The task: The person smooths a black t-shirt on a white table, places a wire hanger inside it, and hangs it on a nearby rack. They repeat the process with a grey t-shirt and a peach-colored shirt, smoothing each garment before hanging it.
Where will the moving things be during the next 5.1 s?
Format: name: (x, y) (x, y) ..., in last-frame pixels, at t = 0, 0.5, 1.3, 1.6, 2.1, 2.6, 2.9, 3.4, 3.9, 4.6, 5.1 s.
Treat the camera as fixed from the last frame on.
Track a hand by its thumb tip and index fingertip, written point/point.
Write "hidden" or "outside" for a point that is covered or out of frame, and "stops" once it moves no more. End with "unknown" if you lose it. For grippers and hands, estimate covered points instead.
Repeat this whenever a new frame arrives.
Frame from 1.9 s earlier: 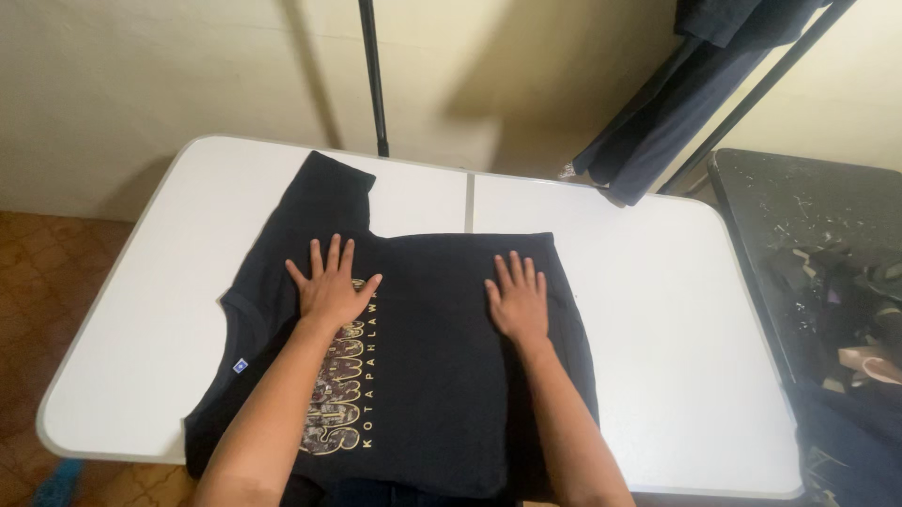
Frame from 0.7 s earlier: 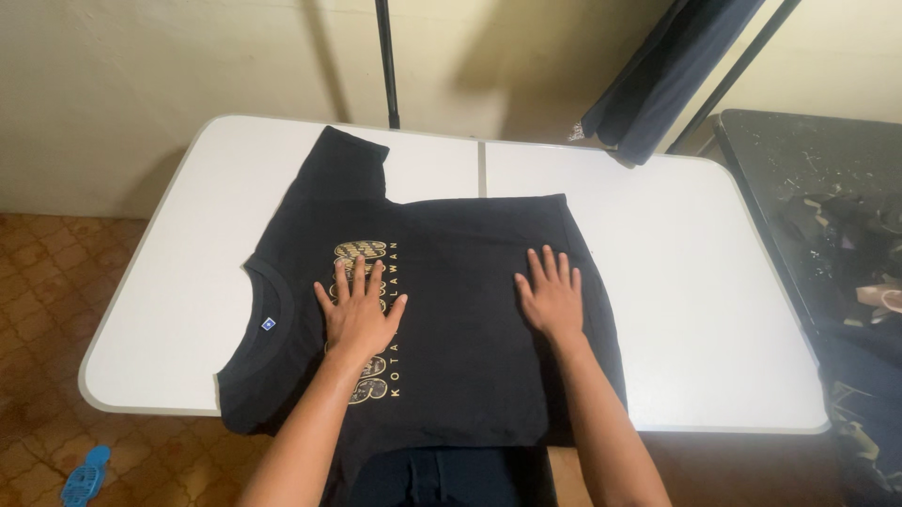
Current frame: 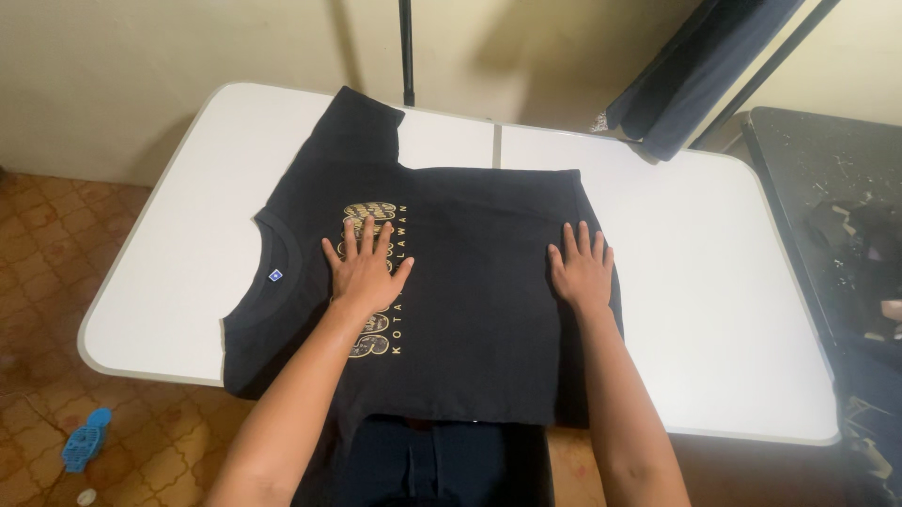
black printed t-shirt: (437, 289) (436, 272) (442, 259) (440, 263) (440, 267) (431, 272) (434, 274) (436, 242) (436, 222) (440, 224) (437, 230)
left hand: (409, 260)/(385, 223) (414, 243)/(390, 207) (413, 235)/(388, 199) (410, 238)/(386, 198) (421, 294)/(403, 255) (344, 314)/(314, 275) (310, 322)/(280, 288) (358, 298)/(340, 255) (368, 301)/(358, 272) (328, 368)/(298, 317) (326, 389)/(296, 337)
right hand: (552, 247)/(569, 224) (555, 234)/(568, 212) (533, 256)/(549, 231) (568, 262)/(585, 240) (466, 280)/(471, 246) (520, 319)/(532, 286) (556, 326)/(571, 296) (553, 287)/(567, 259) (553, 269)/(568, 242) (556, 266)/(571, 241) (555, 284)/(568, 256)

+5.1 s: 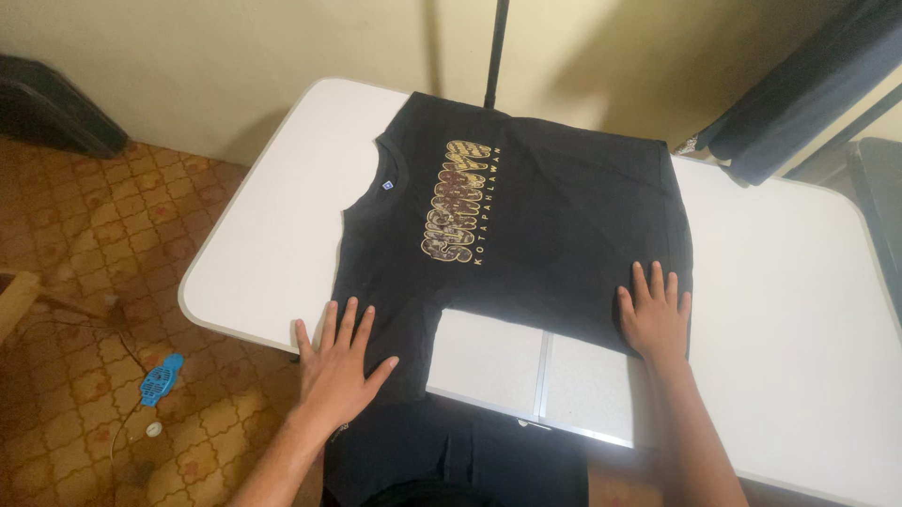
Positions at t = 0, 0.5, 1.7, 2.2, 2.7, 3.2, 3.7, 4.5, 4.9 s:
black printed t-shirt: (510, 223) (498, 250) (505, 250) (509, 249) (517, 251) (519, 258) (520, 259) (522, 256) (515, 259)
left hand: (392, 359)/(369, 307) (393, 307)/(377, 283) (401, 236)/(389, 227) (400, 249)/(385, 225) (419, 259)/(394, 243) (437, 268)/(414, 242) (431, 275)/(408, 243) (385, 257)/(370, 254) (390, 258)/(369, 254)
right hand: (622, 290)/(638, 264) (560, 299)/(574, 271) (451, 278)/(452, 248) (451, 278)/(452, 248) (453, 268)/(453, 247) (448, 265)/(461, 245) (446, 265)/(458, 237) (466, 272)/(481, 243) (527, 283)/(543, 253)

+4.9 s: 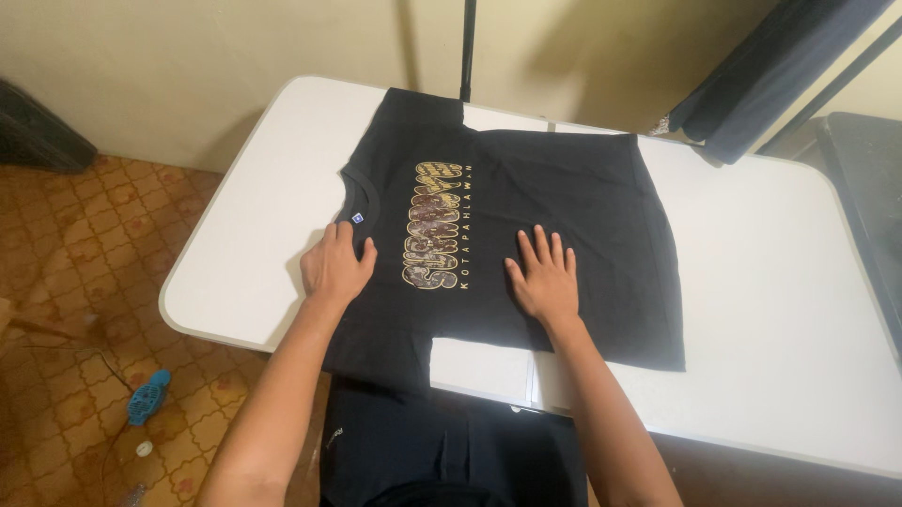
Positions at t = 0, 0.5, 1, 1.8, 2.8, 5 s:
black printed t-shirt: (496, 237) (495, 238) (498, 244) (486, 247) (492, 245) (717, 133)
left hand: (370, 241)/(349, 238) (373, 257)/(346, 231) (381, 270)/(356, 232) (399, 308)/(374, 265) (377, 298)/(344, 263) outside
right hand: (509, 260)/(524, 230) (593, 286)/(611, 260) (589, 306)/(607, 275) (549, 320)/(562, 286) (605, 332)/(625, 302) unknown

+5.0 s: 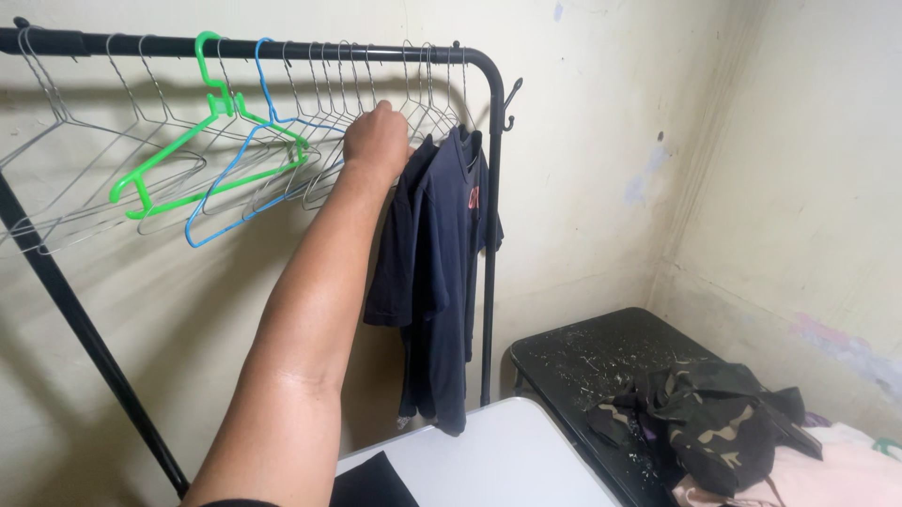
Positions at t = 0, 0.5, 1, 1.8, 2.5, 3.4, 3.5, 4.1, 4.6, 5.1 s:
black printed t-shirt: (369, 486) (369, 486) (369, 486) (369, 486) outside outside outside outside outside outside
wire hanger: (411, 130) (409, 116) (315, 167) outside outside outside outside outside outside outside
left hand: (401, 146)/(393, 140) (377, 127)/(381, 127) (280, 192)/(272, 192) outside outside outside outside outside outside outside

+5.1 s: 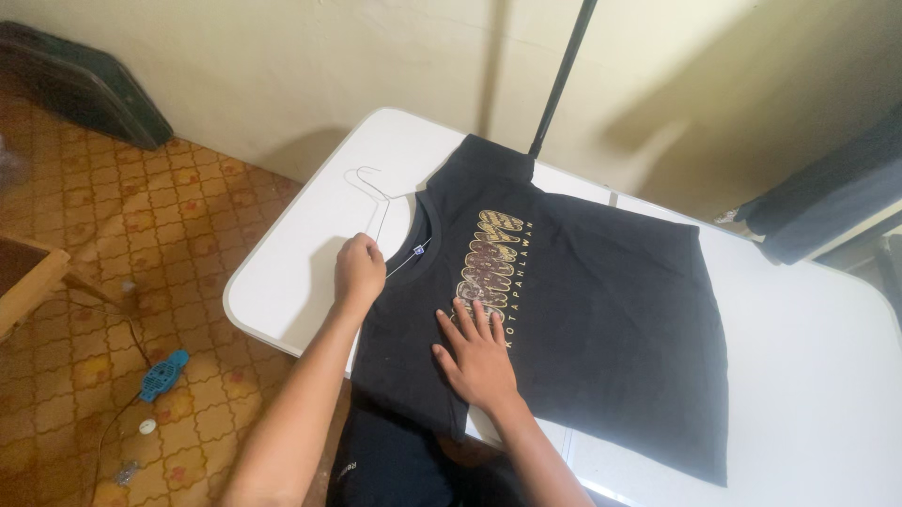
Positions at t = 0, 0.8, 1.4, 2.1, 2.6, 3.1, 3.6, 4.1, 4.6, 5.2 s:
black printed t-shirt: (547, 307) (546, 301) (537, 305) (536, 305) (537, 306) (539, 305) (535, 300) (486, 316) (566, 245) (577, 169)
wire hanger: (399, 225) (416, 218) (417, 218) (397, 236) (393, 236) (381, 238) (394, 221) (472, 201) (632, 13) outside
left hand: (374, 246)/(373, 248) (401, 240)/(402, 240) (397, 236)/(400, 238) (380, 271)/(377, 272) (384, 251)/(375, 252) (368, 255)/(350, 238) (370, 223)/(374, 206) (451, 185)/(484, 174) (513, 20)/(473, 23) outside
right hand: (436, 346)/(440, 311) (378, 387)/(370, 344) (375, 394)/(375, 388) (391, 383)/(387, 376) (404, 375)/(399, 368) (403, 374)/(396, 368) (404, 378)/(397, 372) (535, 221)/(551, 186) (741, 11)/(758, 38) outside

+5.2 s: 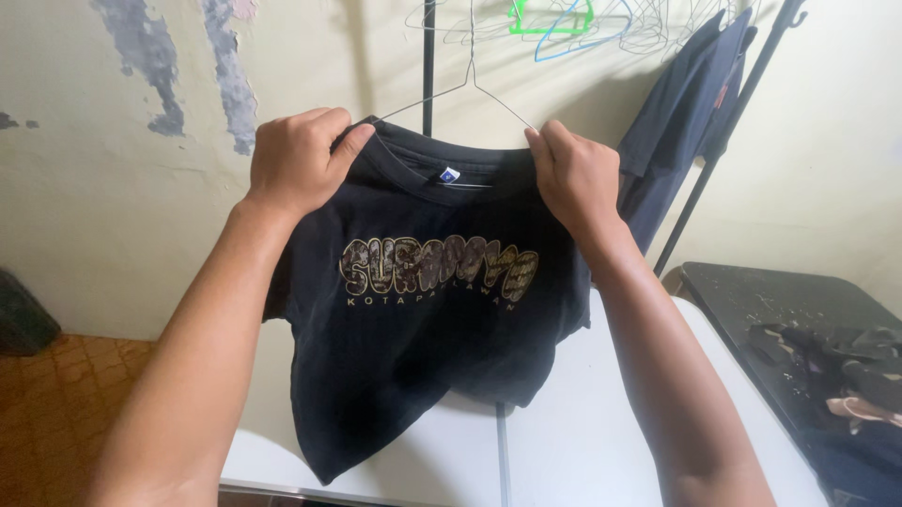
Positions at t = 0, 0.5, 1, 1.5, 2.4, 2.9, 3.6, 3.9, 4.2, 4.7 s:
black printed t-shirt: (430, 296) (443, 300) (452, 283) (467, 255) (554, 60) (636, 78) (669, 77) (681, 106) (694, 147) (686, 180)
wire hanger: (465, 127) (471, 120) (486, 104) (492, 87) outside outside outside outside (745, 3) (736, 37)
navy t-shirt: (684, 120) (684, 120) (684, 120) (684, 120) (700, 64) (732, 85) (743, 108) (736, 115) (758, 105) (755, 106)
left hand: (375, 127)/(336, 150) (370, 110)/(320, 151) (388, 88)/(333, 130) (402, 78)/(351, 118) outside outside outside outside (707, 13)/(702, 30) (705, 76)/(690, 95)
right hand: (529, 132)/(552, 154) (556, 152)/(583, 157) (589, 164)/(617, 168) (599, 184)/(603, 185) (675, 47)/(678, 27) (738, 72)/(751, 60) (759, 78)/(766, 60) (748, 84)/(755, 65) (736, 82)/(745, 61) (732, 89)/(737, 69)

